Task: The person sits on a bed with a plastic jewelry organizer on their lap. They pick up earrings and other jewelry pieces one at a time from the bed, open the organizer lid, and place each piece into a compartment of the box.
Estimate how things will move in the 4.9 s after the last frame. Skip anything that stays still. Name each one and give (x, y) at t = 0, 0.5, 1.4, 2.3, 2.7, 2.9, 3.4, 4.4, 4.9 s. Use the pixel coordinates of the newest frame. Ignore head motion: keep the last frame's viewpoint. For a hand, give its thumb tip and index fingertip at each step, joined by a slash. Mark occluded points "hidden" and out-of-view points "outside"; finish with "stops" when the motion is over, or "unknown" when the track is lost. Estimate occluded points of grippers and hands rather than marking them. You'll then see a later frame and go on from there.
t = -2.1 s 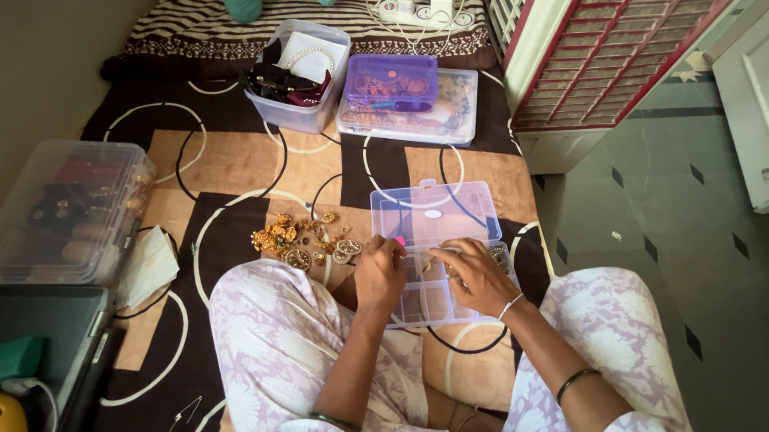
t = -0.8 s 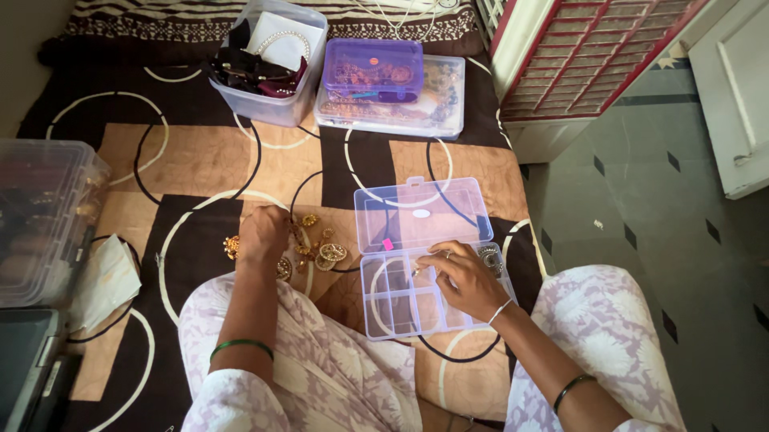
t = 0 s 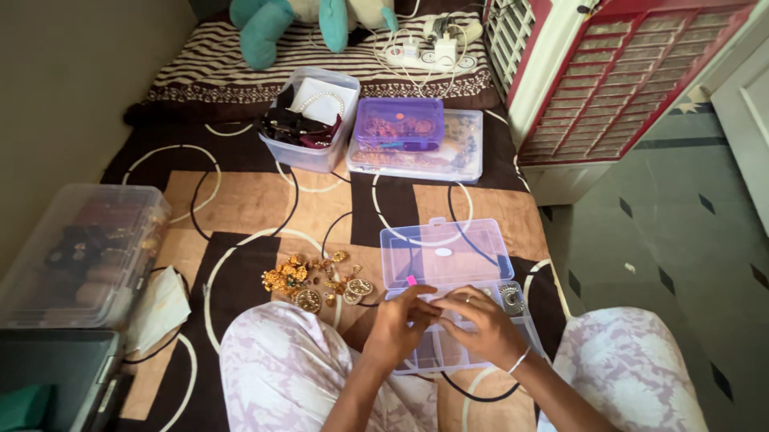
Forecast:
ornate gold cluster jewelry: (286, 277) (286, 277) (299, 270) (294, 263) (285, 254) (284, 256) (286, 258) stops
left hand: (429, 320)/(433, 293) (429, 319)/(418, 275) (291, 272)/(294, 257) (304, 278)/(285, 258) (289, 262)/(273, 251) (286, 262)/(270, 253) (299, 263)/(300, 256) (417, 310)/(419, 299) (431, 311)/(428, 292)
right hand: (444, 324)/(436, 301) (441, 323)/(438, 311) (452, 309)/(446, 298) (457, 306)/(445, 296) (457, 304)/(445, 295) (457, 304)/(445, 295) (459, 303)/(447, 296) (445, 313)/(440, 297) (445, 315)/(442, 304)

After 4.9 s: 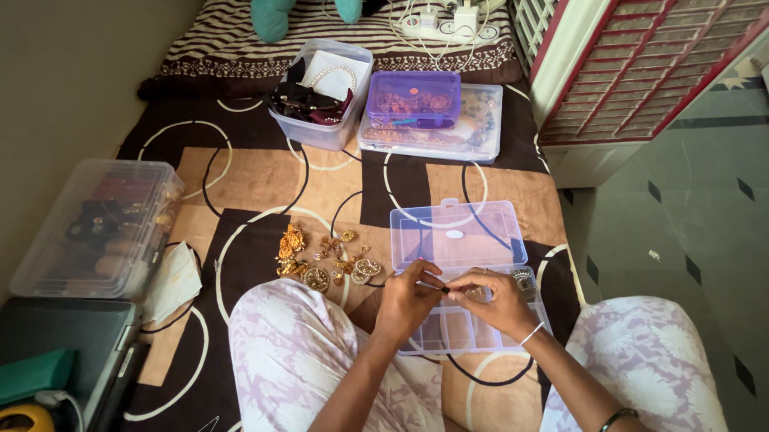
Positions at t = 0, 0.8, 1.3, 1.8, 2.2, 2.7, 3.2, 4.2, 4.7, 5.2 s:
small black earring: (445, 289) (452, 289) (453, 304) stops
round gold filigree earring: (316, 280) (316, 280) (316, 280) (317, 248) (321, 234) (307, 203) (325, 215) stops
ornate gold cluster jewelry: (291, 247) (291, 247) (291, 247) (297, 232) (294, 230) (301, 235) (301, 235) (296, 229) (294, 227) (302, 224)
left hand: (438, 293)/(436, 274) (320, 256)/(302, 234) (307, 266)/(273, 253) (310, 252)/(284, 225) (304, 233)/(302, 229) (306, 208)/(300, 205) (325, 231)/(328, 216) (307, 225)/(314, 220) (309, 261)/(306, 242) (307, 211)/(298, 211)

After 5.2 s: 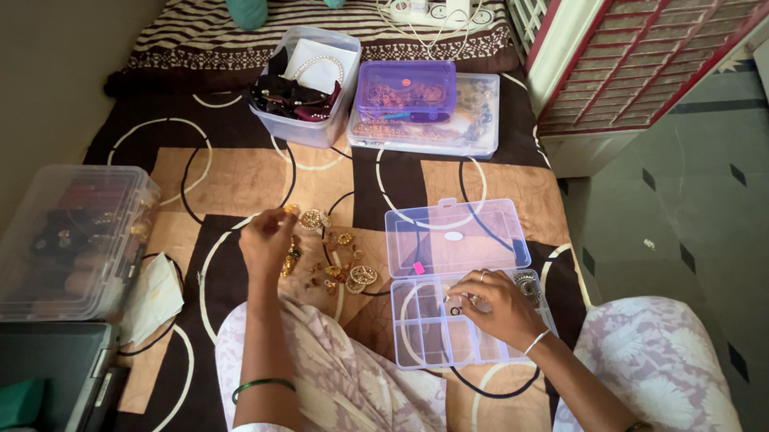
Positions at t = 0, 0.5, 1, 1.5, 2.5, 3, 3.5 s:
ornate gold cluster jewelry: (291, 234) (288, 237) (280, 247) stops
left hand: (296, 214)/(287, 214) (308, 236)/(294, 231) (318, 278)/(290, 268) (308, 250)/(301, 242) (312, 252)/(301, 251) (361, 261)/(364, 254) (355, 239)/(354, 229)
right hand: (461, 301)/(451, 295) (462, 301)/(453, 295) (463, 301)/(452, 295) (462, 302)/(451, 296) (466, 298)/(460, 277) stops

